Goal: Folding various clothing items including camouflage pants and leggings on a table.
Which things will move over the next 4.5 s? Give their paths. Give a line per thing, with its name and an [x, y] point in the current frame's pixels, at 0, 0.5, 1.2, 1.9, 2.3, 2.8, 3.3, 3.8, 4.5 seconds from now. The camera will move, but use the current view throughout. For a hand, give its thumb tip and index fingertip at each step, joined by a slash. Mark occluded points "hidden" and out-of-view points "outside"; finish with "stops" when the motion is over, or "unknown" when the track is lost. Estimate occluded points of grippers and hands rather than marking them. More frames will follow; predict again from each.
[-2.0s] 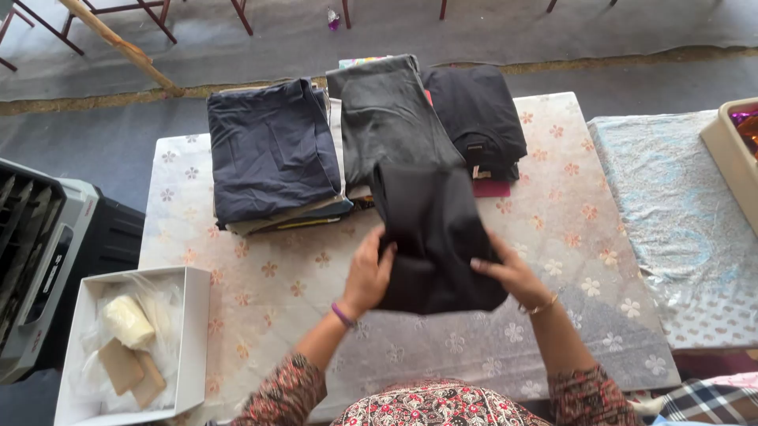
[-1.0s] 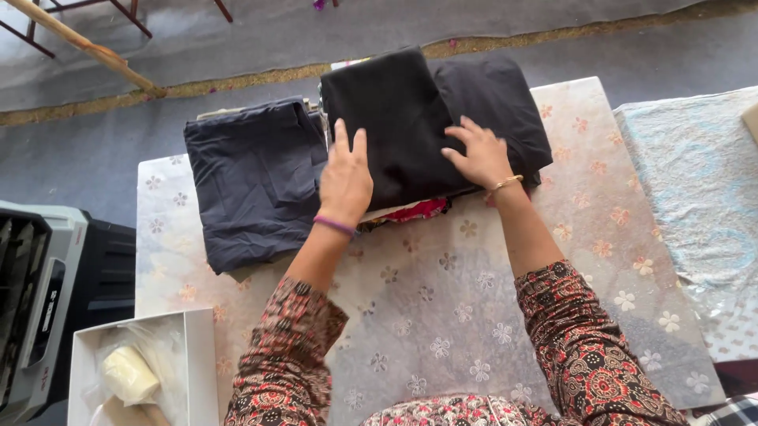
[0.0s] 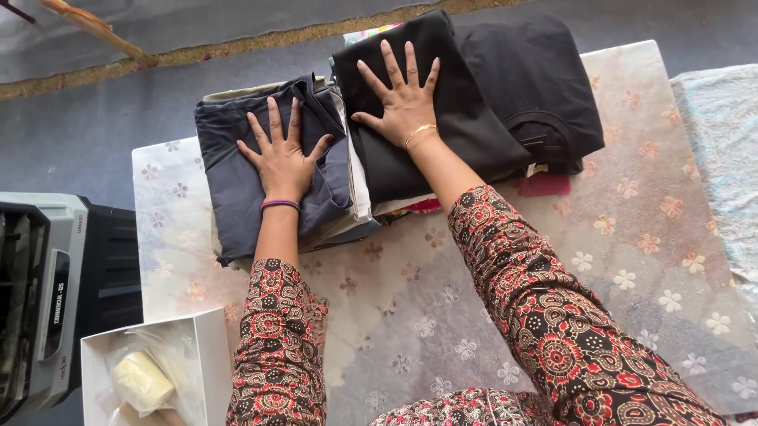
left hand: [330, 139]/[296, 99] [347, 138]/[301, 107] outside outside outside outside outside outside outside
right hand: [353, 119]/[358, 60] [437, 272]/[431, 254] [464, 346]/[453, 318] [463, 349]/[451, 319] [461, 357]/[448, 327] [459, 353]/[445, 325] [458, 349]/[445, 320] outside/[370, 406] outside

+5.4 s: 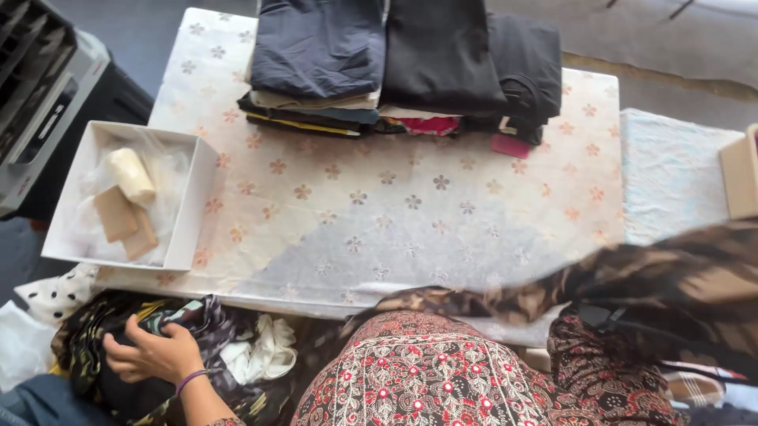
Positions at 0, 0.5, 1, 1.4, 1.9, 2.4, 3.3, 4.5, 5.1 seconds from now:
brown camouflage pants: [580, 290] [461, 237] [457, 243] [423, 247] [412, 241] [370, 276] [376, 215] [386, 209] [388, 206]
left hand: [172, 329]/[149, 326] [335, 245]/[324, 229] [354, 243]/[355, 233] [290, 268]/[296, 228] [277, 229]/[269, 221] [159, 231]/[145, 233] [274, 225]/[247, 207] [363, 223]/[356, 195] [271, 158]/[258, 141]
right hand: [425, 184]/[425, 137] [478, 190]/[484, 167] [452, 289]/[451, 278] [431, 307]/[438, 268] [459, 295]/[463, 280] [609, 267]/[610, 270] [549, 245]/[576, 231] [602, 231]/[631, 231] [504, 218]/[513, 200]

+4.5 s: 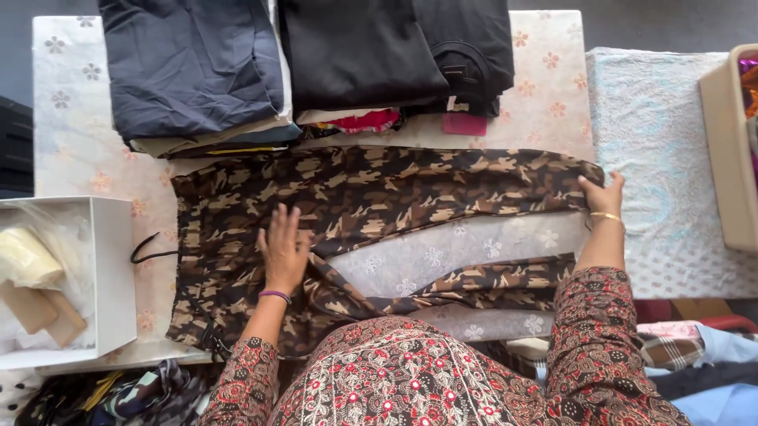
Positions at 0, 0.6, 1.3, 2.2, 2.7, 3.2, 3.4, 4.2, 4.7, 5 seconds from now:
brown camouflage pants: [338, 213] [336, 214] [348, 204] [354, 214] [343, 225] [317, 225] [312, 228] [322, 237] stops
left hand: [314, 237]/[299, 208] [195, 184]/[173, 170] [353, 264]/[332, 214] [341, 287]/[328, 213] [349, 273]/[327, 220] [195, 319]/[161, 320] [190, 329]/[153, 328] [175, 326]/[149, 313] [142, 321]/[133, 302] [147, 299]/[138, 287]
right hand: [576, 176]/[607, 169] [467, 195]/[473, 173] [430, 195]/[449, 164] [492, 197]/[514, 171] [476, 201]/[494, 177] [523, 281]/[529, 257] [544, 282]/[545, 267] [558, 294]/[577, 288] [603, 311]/[606, 309] [585, 281]/[634, 265]

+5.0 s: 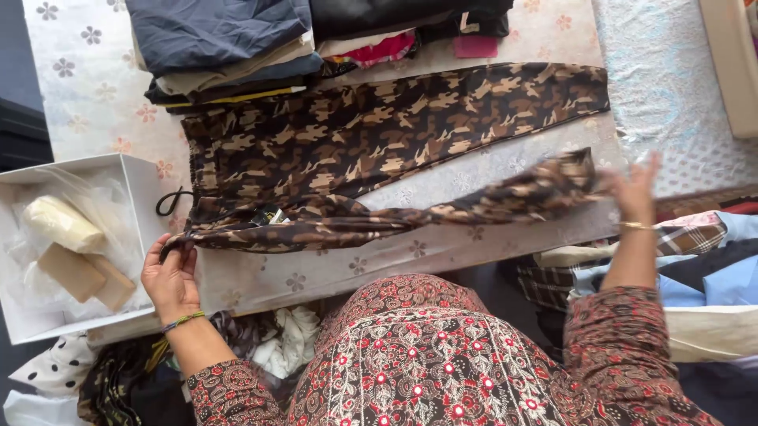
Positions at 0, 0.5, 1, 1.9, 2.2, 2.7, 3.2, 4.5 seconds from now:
brown camouflage pants: [349, 160] [354, 158] [365, 160] [396, 166] [403, 128] [396, 123] [379, 145] [378, 167]
left hand: [177, 245]/[166, 235] [158, 251]/[150, 241] [156, 235]/[147, 227] [147, 201]/[144, 193] [208, 152]/[183, 134] [354, 183]/[349, 168] [313, 223]/[318, 207] [214, 188]/[205, 165]
right hand: [608, 173]/[654, 151] [593, 198]/[593, 196] [527, 199]/[536, 172] [610, 129]/[609, 128] [566, 103]/[570, 86] [534, 131]/[552, 123] [565, 122]/[605, 120] [511, 87]/[505, 66]

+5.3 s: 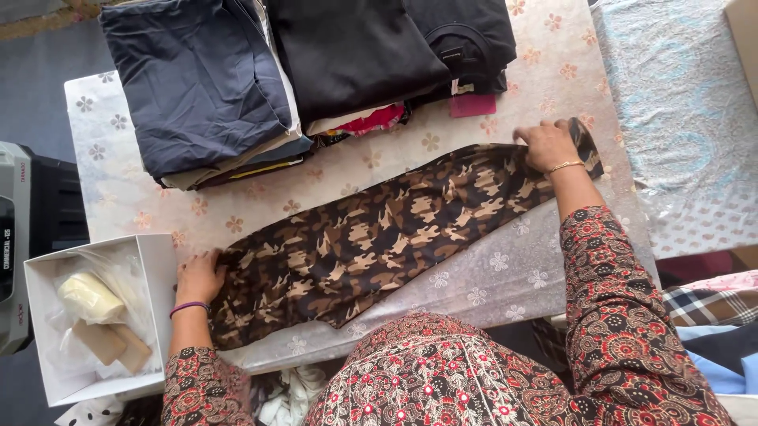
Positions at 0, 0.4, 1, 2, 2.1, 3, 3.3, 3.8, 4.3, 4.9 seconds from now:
brown camouflage pants: [385, 234] [380, 197] [393, 225] [396, 226] [389, 233] [352, 237] [349, 237] [351, 242] [411, 228] [372, 228]
left hand: [224, 267]/[220, 252] [152, 270]/[162, 256] [224, 313]/[209, 308] [356, 257]/[348, 237] [361, 240]/[364, 227] [367, 257]/[341, 222] [373, 268]/[343, 235] [378, 247]/[347, 220] [376, 242]/[375, 222] [321, 251]/[324, 239]
right hand: [529, 141]/[516, 131] [623, 117]/[619, 126] [638, 205]/[627, 204] [613, 138]/[597, 132] [538, 163]/[529, 153] [426, 237]/[428, 206] [417, 222]/[416, 188] [462, 215]/[465, 210] [495, 197]/[504, 186] [387, 264]/[377, 250]

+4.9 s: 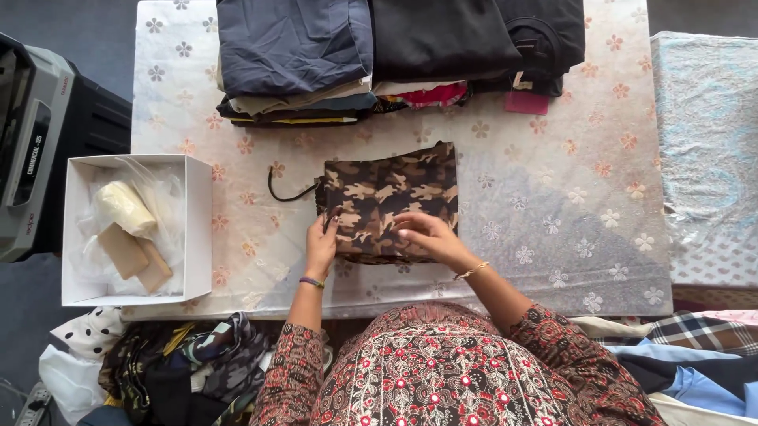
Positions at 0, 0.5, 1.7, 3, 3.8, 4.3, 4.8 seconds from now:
brown camouflage pants: [391, 204] [386, 204] [438, 228] [640, 56] [620, 46] [607, 44] [607, 44]
left hand: [337, 217]/[341, 208] [368, 212]/[356, 182] [375, 223]/[366, 208] outside [388, 261]/[391, 240] [242, 307]/[231, 302] [186, 359]/[178, 365]
right hand: [402, 236]/[393, 224] [379, 228]/[375, 199] [478, 272]/[481, 274] [623, 120]/[622, 117] [587, 99]/[583, 88] [520, 155]/[530, 133] [503, 197]/[507, 174]

